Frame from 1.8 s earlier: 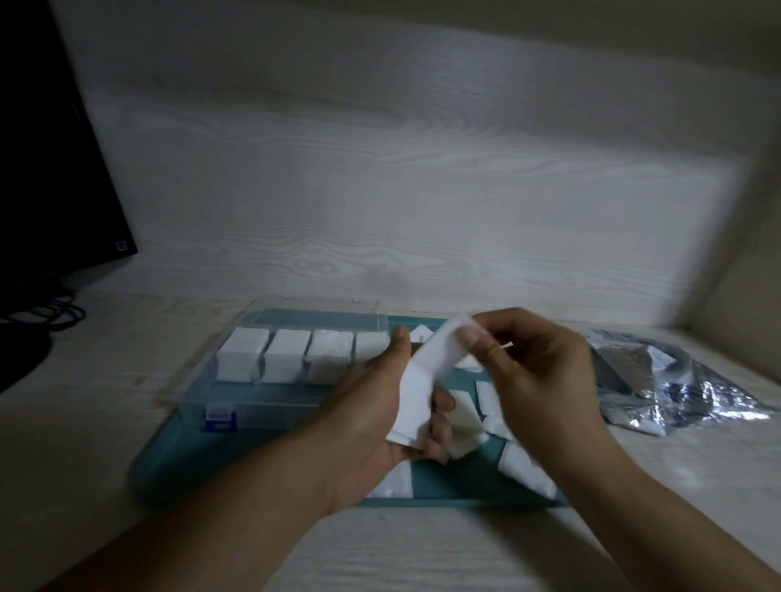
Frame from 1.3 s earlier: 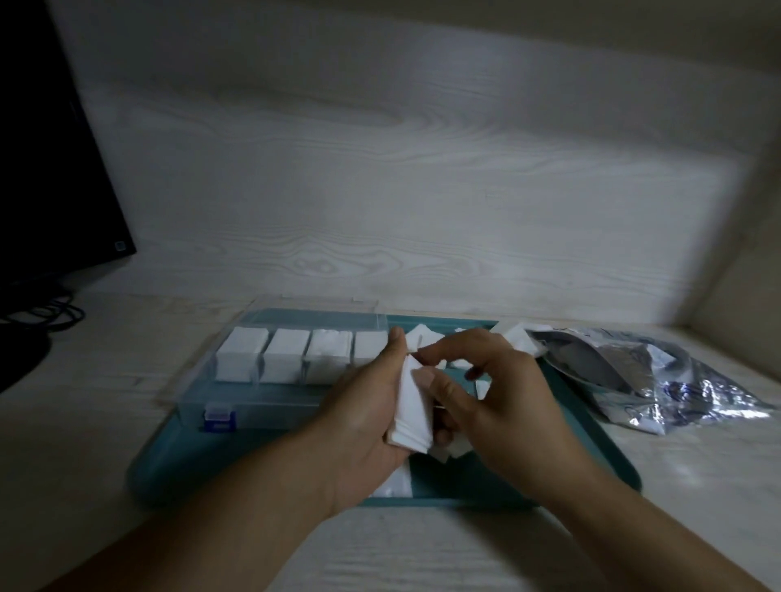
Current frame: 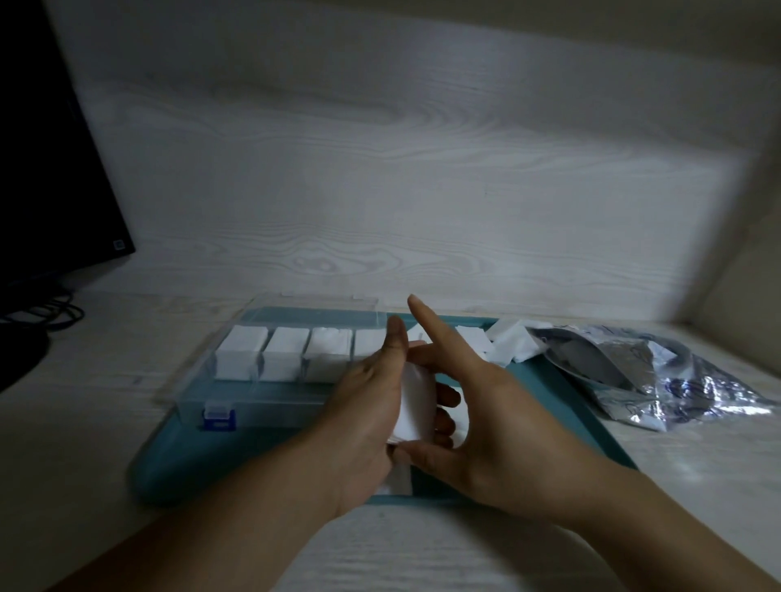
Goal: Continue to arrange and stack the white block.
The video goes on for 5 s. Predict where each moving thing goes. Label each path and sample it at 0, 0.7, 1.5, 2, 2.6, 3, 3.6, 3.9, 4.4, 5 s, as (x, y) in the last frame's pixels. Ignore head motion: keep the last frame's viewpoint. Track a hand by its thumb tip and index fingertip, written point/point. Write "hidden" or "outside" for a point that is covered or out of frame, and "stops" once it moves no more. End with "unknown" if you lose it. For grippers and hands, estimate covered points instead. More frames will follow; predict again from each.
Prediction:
stack of white cotton pads: (415, 404) (419, 412) (387, 384) (389, 385) (392, 387) (414, 410) (411, 397) (418, 400) (389, 376) (387, 379)
white cotton pad: hidden hidden (453, 405) (455, 405) (474, 368) (416, 408) hidden hidden hidden hidden
left hand: (404, 313)/(451, 354) (432, 352)/(449, 350) (385, 301)/(421, 347) (385, 302)/(423, 349) (389, 304)/(426, 351) (401, 319)/(446, 355) (396, 313)/(445, 341) (402, 317)/(450, 341) (385, 303)/(417, 334) (373, 297)/(422, 342)
right hand: (395, 453)/(414, 289) (390, 456)/(423, 293) (442, 409)/(443, 365) (444, 404)/(444, 371) (480, 334)/(471, 341) (422, 375)/(411, 364) (397, 448)/(408, 301) (390, 445)/(413, 296) (466, 352)/(454, 321) (454, 389)/(434, 360)

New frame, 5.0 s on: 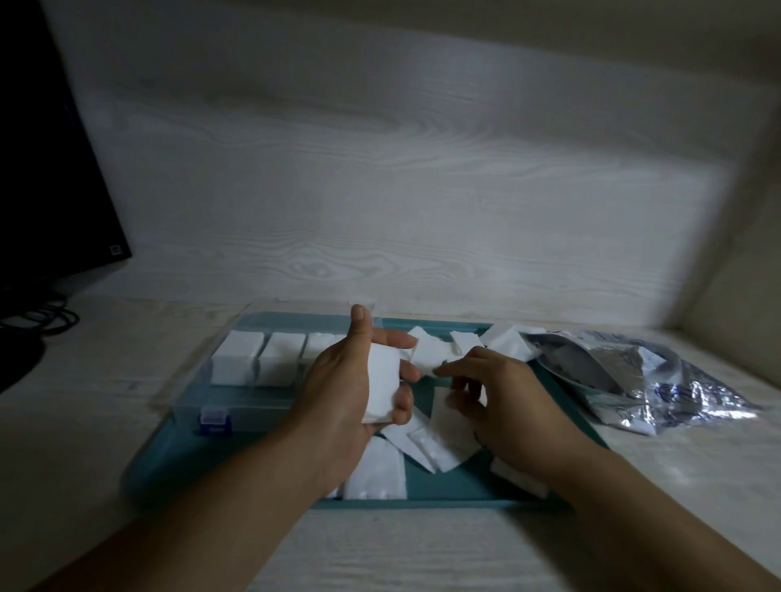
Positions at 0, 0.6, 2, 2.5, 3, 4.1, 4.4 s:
stack of white cotton pads: (382, 385) (413, 416) (381, 380) (379, 381) (385, 385) (411, 425) (402, 401)
white cotton pad: (450, 413) (416, 409) hidden hidden hidden hidden hidden
white cotton pad: hidden hidden (443, 412) (434, 416) (474, 347) (418, 415) hidden
left hand: (369, 304)/(417, 347) (402, 330)/(438, 362) (362, 301)/(404, 344) (359, 303)/(403, 344) (367, 309)/(407, 350) (411, 331)/(448, 367) (389, 321)/(434, 350)
right hand: (448, 394)/(428, 365) (420, 373)/(419, 371) (443, 402)/(447, 376) (434, 420)/(420, 401) (503, 314)/(485, 319) (431, 372)/(414, 350) (402, 457)/(417, 305)

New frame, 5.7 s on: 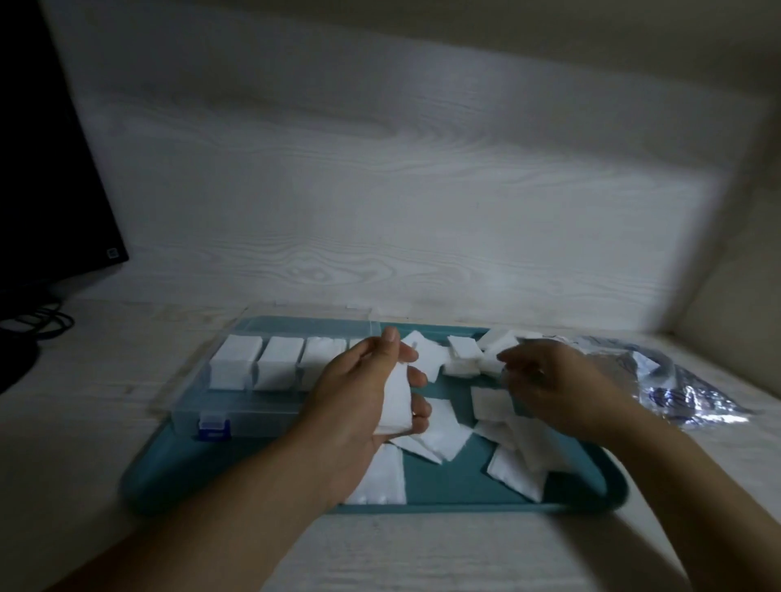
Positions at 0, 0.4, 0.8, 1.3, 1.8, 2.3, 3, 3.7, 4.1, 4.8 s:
stack of white cotton pads: (395, 400) (382, 390) (375, 386) (384, 390) (385, 394) (409, 398) (407, 405) (413, 394) (408, 390) (409, 405)
white cotton pad: (442, 421) (442, 421) (434, 426) (451, 391) (394, 388) hidden hidden hidden hidden hidden
left hand: (401, 330)/(416, 361) (386, 314)/(408, 352) (379, 317)/(405, 350) (377, 309)/(413, 352) (365, 319)/(412, 336) (387, 322)/(420, 336) (396, 323)/(436, 346) (434, 418)/(433, 341) (440, 410)/(439, 350) (396, 316)/(475, 357)
right hand: (503, 375)/(495, 356) (434, 460)/(417, 399) (442, 439)/(426, 421) (449, 387)/(441, 393) (405, 412)/(388, 376) (394, 441)/(411, 311) (397, 444)/(400, 321) (393, 454)/(420, 299) (408, 437)/(395, 325) (419, 398)/(411, 345)

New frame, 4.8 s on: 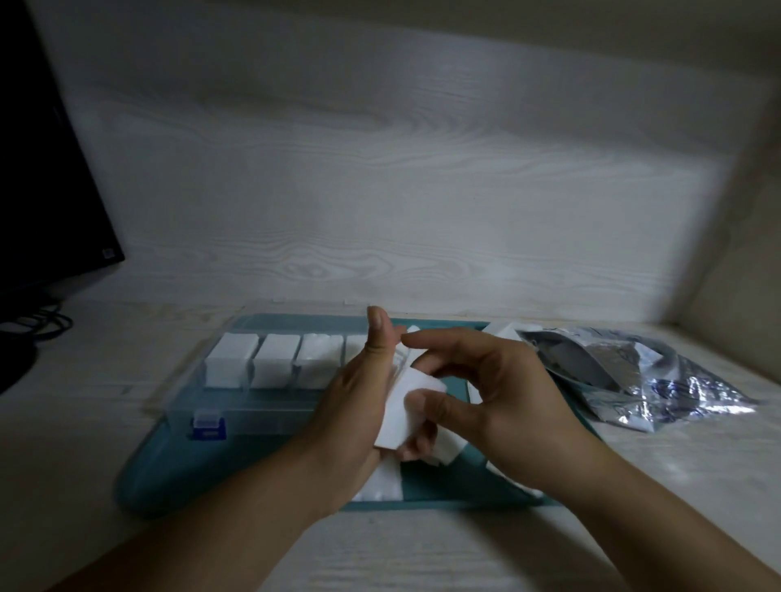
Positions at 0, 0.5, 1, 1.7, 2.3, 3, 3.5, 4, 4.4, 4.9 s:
stack of white cotton pads: (402, 400) (375, 384) (370, 402) (357, 406) (329, 371) (343, 392) (381, 429) (377, 430) (334, 391) (343, 401)
white cotton pad: (441, 437) (441, 437) (441, 437) (441, 437) (439, 432) (435, 389) (399, 421) (389, 428) hidden hidden
left hand: (386, 310)/(468, 349) (411, 409)/(408, 403) (402, 413)/(408, 396) (357, 355)/(395, 379) (314, 314)/(371, 351) (350, 348)/(392, 370) (392, 374)/(443, 395) (378, 366)/(451, 381) (351, 384)/(388, 373) (357, 394)/(392, 384)
right hand: (414, 393)/(404, 339) (410, 398)/(379, 334) (390, 431)/(363, 349) (455, 367)/(428, 339) (417, 434)/(426, 392) (436, 390)/(434, 347) (401, 412)/(399, 389) (390, 432)/(393, 393) (434, 375)/(427, 366) (411, 440)/(413, 405)

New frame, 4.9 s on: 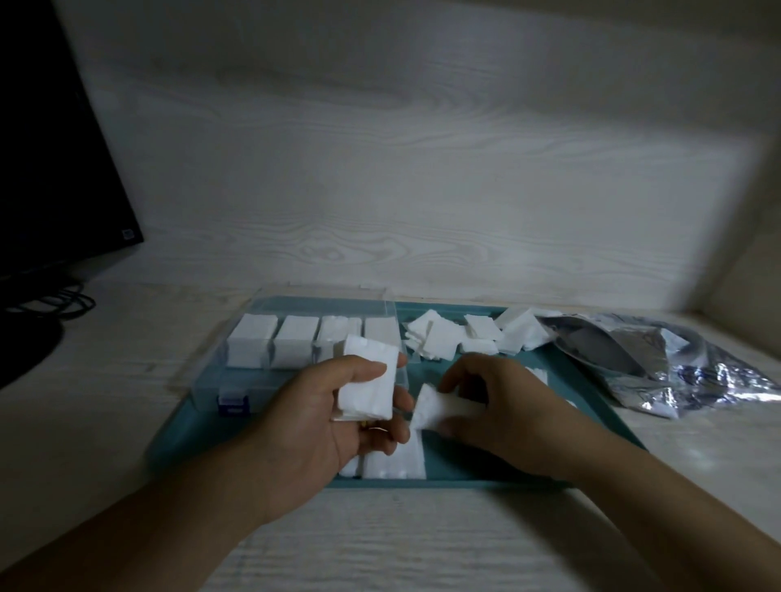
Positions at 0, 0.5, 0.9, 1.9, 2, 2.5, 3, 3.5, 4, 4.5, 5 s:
stack of white cotton pads: (367, 381) (368, 380) (370, 378) (389, 389) (393, 394) (359, 358) (366, 367) (366, 368) (371, 372) (385, 385) (396, 391)
white cotton pad: (442, 410) (458, 363) (452, 340) (392, 386) (394, 391) hidden hidden hidden hidden hidden hidden
white cotton pad: hidden hidden (438, 396) (438, 396) (438, 396) (438, 396) (437, 403) (437, 391) (415, 371) (400, 384) (404, 389)
left hand: (383, 373)/(416, 365) (384, 374)/(415, 364) (389, 363)/(416, 365) (378, 323)/(442, 372) (415, 347)/(448, 375) (379, 364)/(403, 343) (385, 375)/(400, 353) (385, 377)/(396, 352) (390, 379)/(404, 359) (369, 326)/(431, 351) (376, 335)/(433, 352)
right hand: (434, 421)/(435, 387) (463, 352)/(470, 365) (466, 335)/(476, 342) (400, 391)/(412, 411) (400, 392)/(412, 408) (468, 341)/(463, 341) (434, 407)/(443, 385) (443, 380)/(434, 372) (432, 386)/(415, 319) (407, 399)/(410, 362) (393, 401)/(407, 360)

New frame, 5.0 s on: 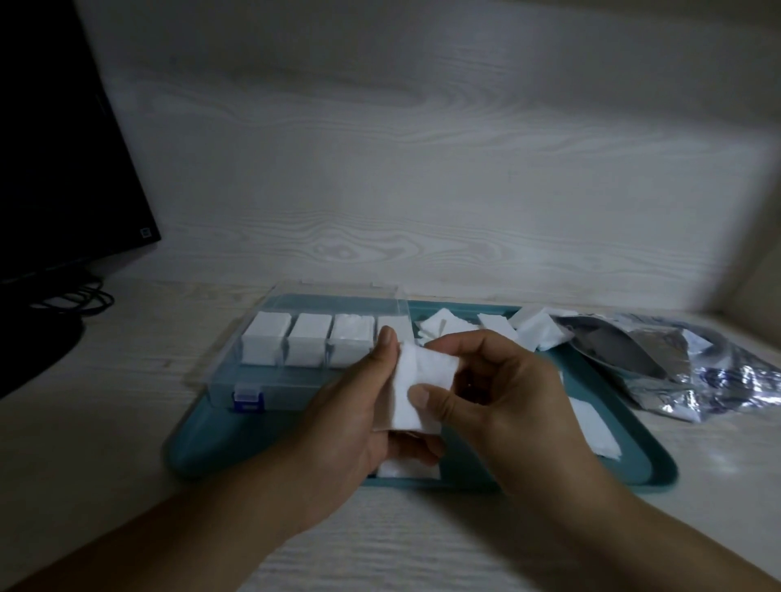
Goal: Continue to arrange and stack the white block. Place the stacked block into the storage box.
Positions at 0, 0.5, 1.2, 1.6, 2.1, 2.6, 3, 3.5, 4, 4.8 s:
stack of white cotton pads: (411, 391) (411, 387) (420, 402) (415, 389) (413, 385) (425, 371) (429, 383) (420, 377) (278, 329) (253, 376)
left hand: (392, 333)/(447, 352) (440, 403)/(439, 367) (449, 418)/(452, 399) (440, 387)/(440, 361) (424, 375)/(437, 322) (426, 367)/(427, 303) (425, 369)/(425, 350) (417, 362)/(419, 322) (229, 280)/(219, 283) (241, 338)/(223, 351)
right hand: (409, 400)/(422, 359) (431, 371)/(426, 352) (429, 367)/(426, 365) (459, 338)/(444, 327) (433, 360)/(406, 391) (440, 353)/(442, 342) (445, 356)/(443, 372) (427, 378)/(434, 337) (277, 325)/(292, 330) (271, 357)/(292, 375)

